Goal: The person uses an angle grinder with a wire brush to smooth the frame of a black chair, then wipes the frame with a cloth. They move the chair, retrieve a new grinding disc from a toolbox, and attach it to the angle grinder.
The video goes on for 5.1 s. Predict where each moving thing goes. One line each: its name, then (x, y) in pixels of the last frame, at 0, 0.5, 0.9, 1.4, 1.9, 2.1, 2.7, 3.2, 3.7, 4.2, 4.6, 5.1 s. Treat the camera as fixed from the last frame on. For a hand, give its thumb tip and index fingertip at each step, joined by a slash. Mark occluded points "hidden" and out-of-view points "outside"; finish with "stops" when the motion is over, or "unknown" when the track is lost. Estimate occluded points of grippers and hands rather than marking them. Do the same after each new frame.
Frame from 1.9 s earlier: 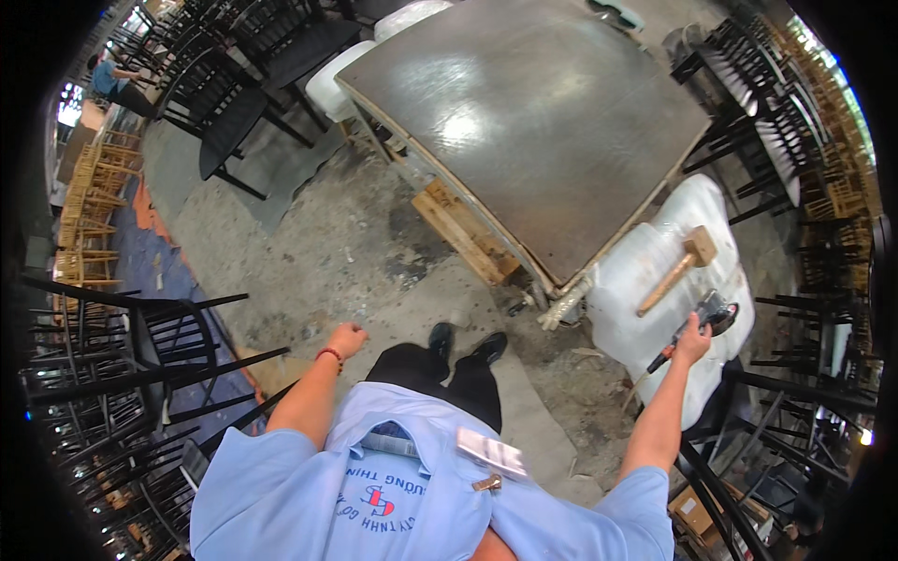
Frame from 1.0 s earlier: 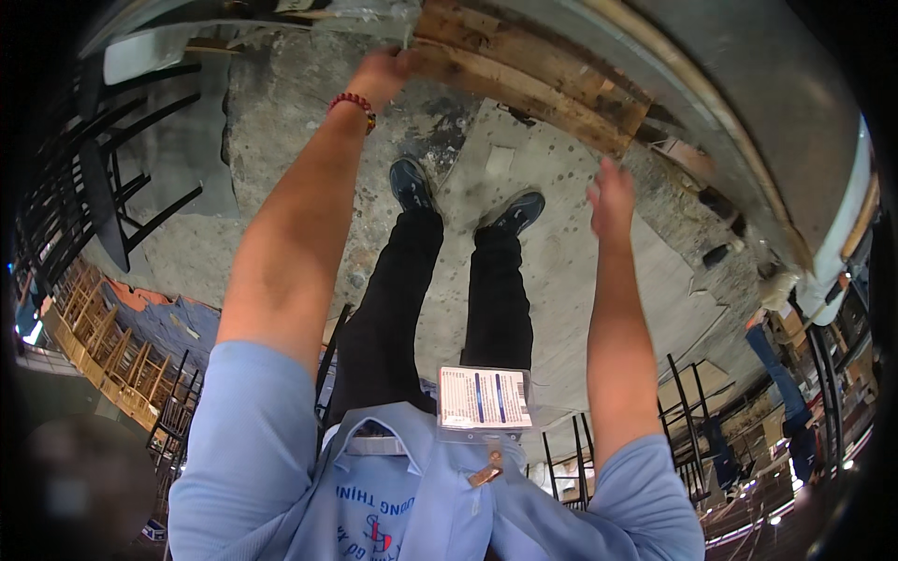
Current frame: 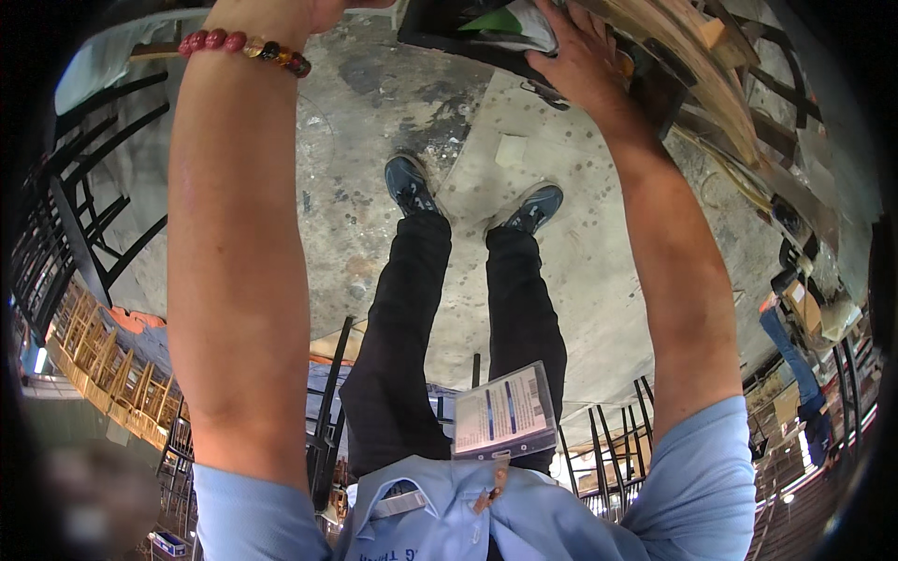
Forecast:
wooden toolbox with hinged lid: (603, 49) (595, 5) (570, 9) (580, 13) stops
green and white cap: (512, 25) (594, 101) (588, 251) (592, 425) (537, 424) (530, 452) (453, 53) outside outside outside outside outside
left hand: outside outside (442, 16)/(429, 18) (436, 263)/(430, 261) (473, 474)/(476, 460) (477, 477)/(476, 463) (388, 11)/outside unknown
right hand: (533, 57)/outside (628, 115)/(630, 90) (611, 245)/(613, 227) (584, 421)/(591, 414) (564, 461)/(567, 446) (563, 496)/(563, 476) (481, 18)/outside (703, 190)/(703, 167) (642, 233)/(638, 220) (661, 242)/(660, 227) (802, 349)/(818, 315) (762, 256)/(783, 229)

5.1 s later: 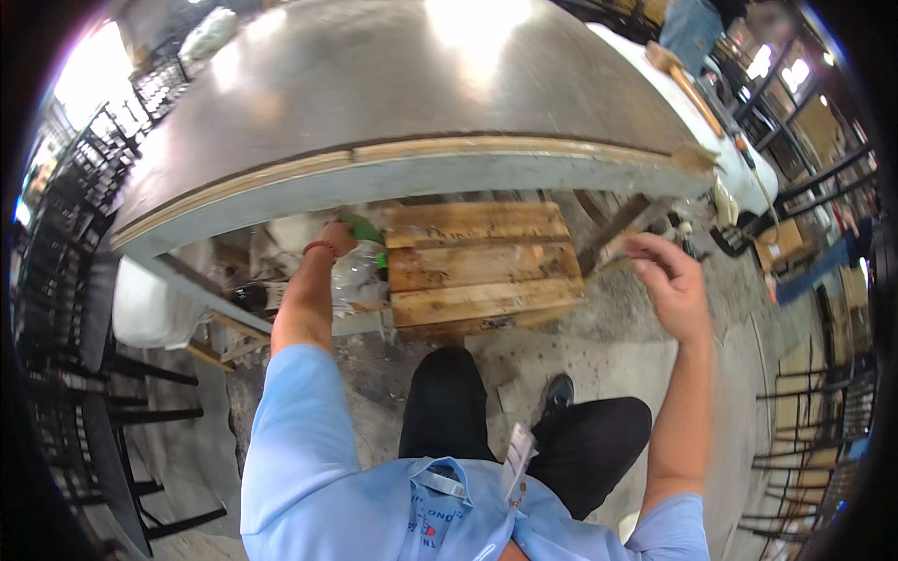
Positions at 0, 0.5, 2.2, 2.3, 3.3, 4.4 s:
left hand: (358, 242)/(357, 226) (345, 237)/(345, 221) (393, 177)/(372, 172) (390, 172)/(369, 168) (415, 216)/(395, 210) (413, 225)/(392, 218)
right hand: (640, 267)/(633, 243) (580, 326)/(574, 314) (531, 363)/(533, 345) (530, 364)/(532, 346) (546, 351)/(537, 336) (576, 307)/(582, 294)

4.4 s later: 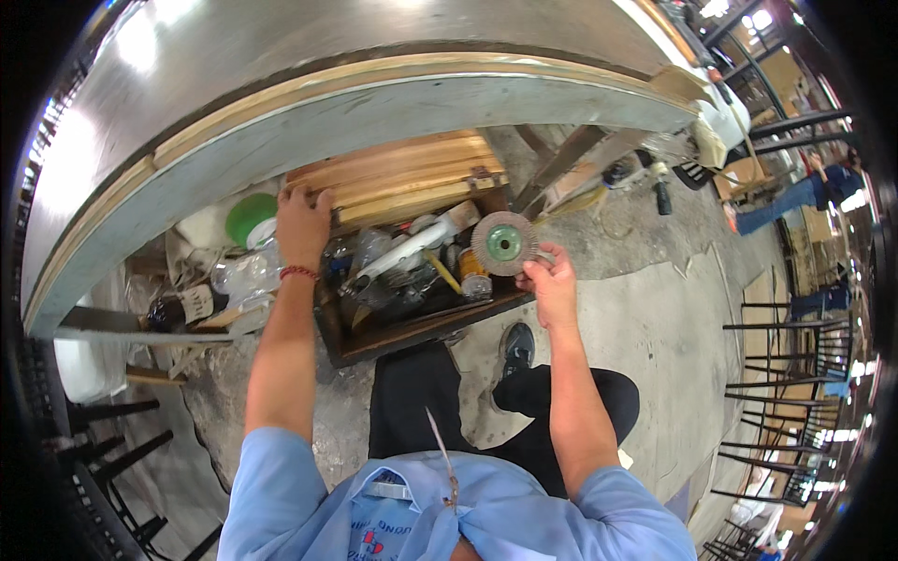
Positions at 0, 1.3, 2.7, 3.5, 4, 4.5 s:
flap disc with green hub: (504, 243) (429, 215) hidden (415, 223) stops
plastic bottle with yellow label: (474, 273) (474, 273) (387, 233) (373, 258) stops
right hand: (529, 262)/(535, 246) (452, 220)/(445, 209) (412, 239)/(412, 198) (452, 312)/(442, 310) (477, 237)/(475, 230) (468, 307)/(473, 297)

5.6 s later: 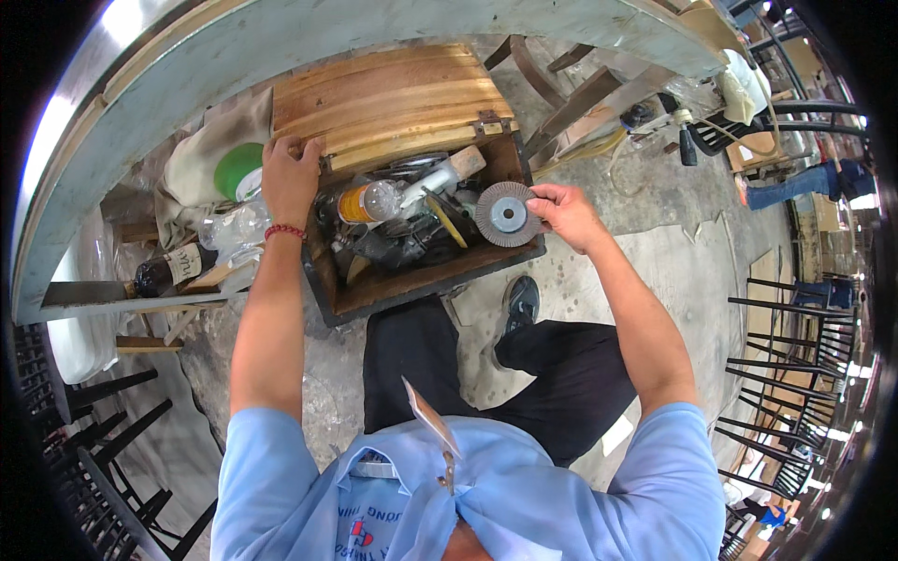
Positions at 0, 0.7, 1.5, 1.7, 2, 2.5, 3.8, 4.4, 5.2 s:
flap disc with grey-blue hub: (508, 213) (420, 184) (436, 189) hidden hidden hidden hidden hidden hidden
plastic-wrapped flap disc: (400, 244) (400, 244) (400, 244) (400, 244) (391, 242) (404, 232) (498, 181) (510, 202) (507, 186)
air sander with round pad: (445, 220) (445, 220) (445, 220) (445, 220) (445, 220) hidden (436, 218) (432, 232) (445, 250)
left hand: (315, 141)/(296, 141) (316, 140)/(297, 143) (315, 143)/(300, 145) (316, 143)/(300, 146) (317, 143)/(300, 145) (320, 144)/(304, 145) (420, 252)/(405, 255) (376, 274)/(373, 272) (362, 296)/(368, 281)
right hand: (527, 202)/(522, 195) (434, 169)/(426, 172) (437, 199)/(434, 197) (431, 257)/(432, 255) (412, 245)/(403, 229) (433, 221)/(418, 205) (530, 187)/(528, 173) (539, 211)/(538, 197) (535, 189)/(538, 167)

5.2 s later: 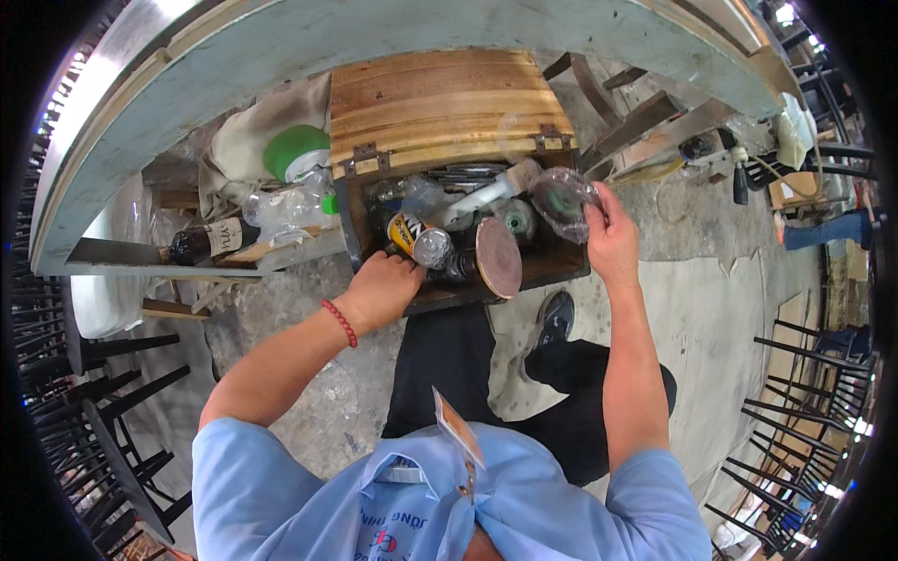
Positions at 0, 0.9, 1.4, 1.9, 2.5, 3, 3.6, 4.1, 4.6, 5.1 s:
plastic-wrapped flap disc: (564, 202) (500, 225) hidden hidden hidden hidden hidden hidden hidden hidden
dark flap disc with green hub: hidden hidden hidden (534, 217) (582, 259) (601, 263) (544, 308) (542, 309) (557, 279) (520, 251)
wooden mallet with white handle: (487, 195) (487, 195) (487, 195) (487, 195) (487, 195) (537, 214) (511, 191) (502, 210) (502, 210) (472, 186)
air sander with round pad: (495, 257) (443, 191) (439, 194) (445, 192) (477, 219) (492, 250) stops
left hand: (405, 292)/(413, 278) (421, 274)/(413, 244) (419, 278)/(410, 253) (422, 278)/(413, 252) (425, 281)/(423, 257) (540, 242)/(532, 214) (517, 214)/(518, 158) (486, 199)/(477, 177) (431, 264)/(423, 247) (424, 202)/(422, 182)
right hand: (591, 208)/(596, 186) (511, 230)/(514, 228) (473, 228)/(478, 225) (543, 217)/(545, 209) (592, 253)/(588, 246) (609, 249)/(604, 248) (548, 308)/(547, 294) (546, 308)/(545, 293) (561, 279)/(561, 262) (524, 243)/(525, 234)

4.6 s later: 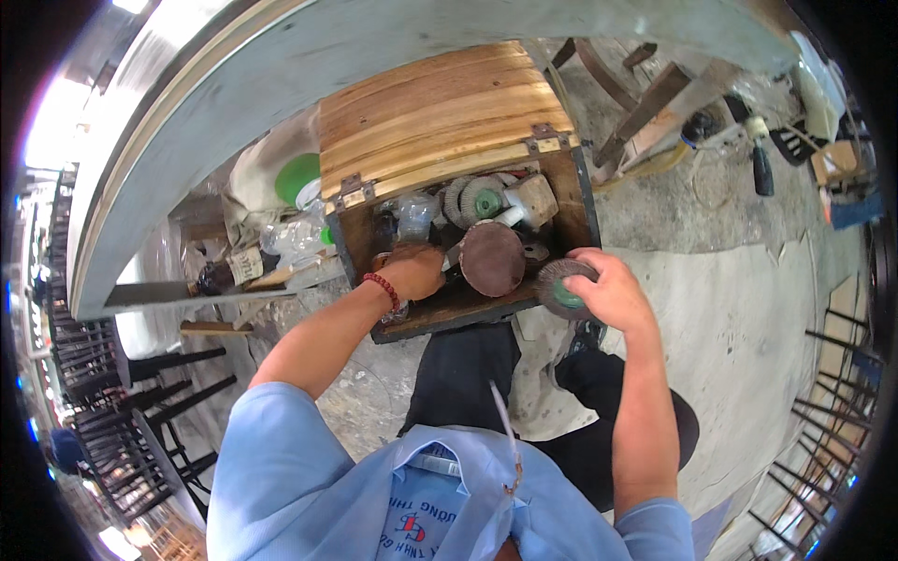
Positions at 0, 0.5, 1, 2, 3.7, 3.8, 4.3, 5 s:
dark flap disc with green hub: (567, 289) (528, 260) (502, 236) (639, 236) (686, 267) (685, 267) (684, 262) (629, 240)
wooden mallet with white handle: (508, 217) (472, 196) (464, 206) stops
air sander with round pad: (492, 258) (492, 258) (466, 246) (593, 230) (648, 250) (649, 250) (650, 245) (575, 236)
small dark metal part: hidden hidden hidden hidden (499, 250) (498, 249) (469, 235) (424, 213)
left hand: (439, 279)/(432, 262) (422, 220)/(417, 200) (410, 249)/(406, 236) (492, 264)/(500, 247) (496, 247)/(502, 235) (509, 253)/(514, 244) (537, 251)/(536, 251) (411, 213)/(416, 212)
right hand: (569, 289)/(572, 269) (529, 252)/(536, 240) (515, 225)/(508, 216) (653, 242)/(643, 224) (698, 269)/(680, 248) (697, 269)/(680, 249) (695, 264)/(679, 252) (645, 230)/(626, 218)

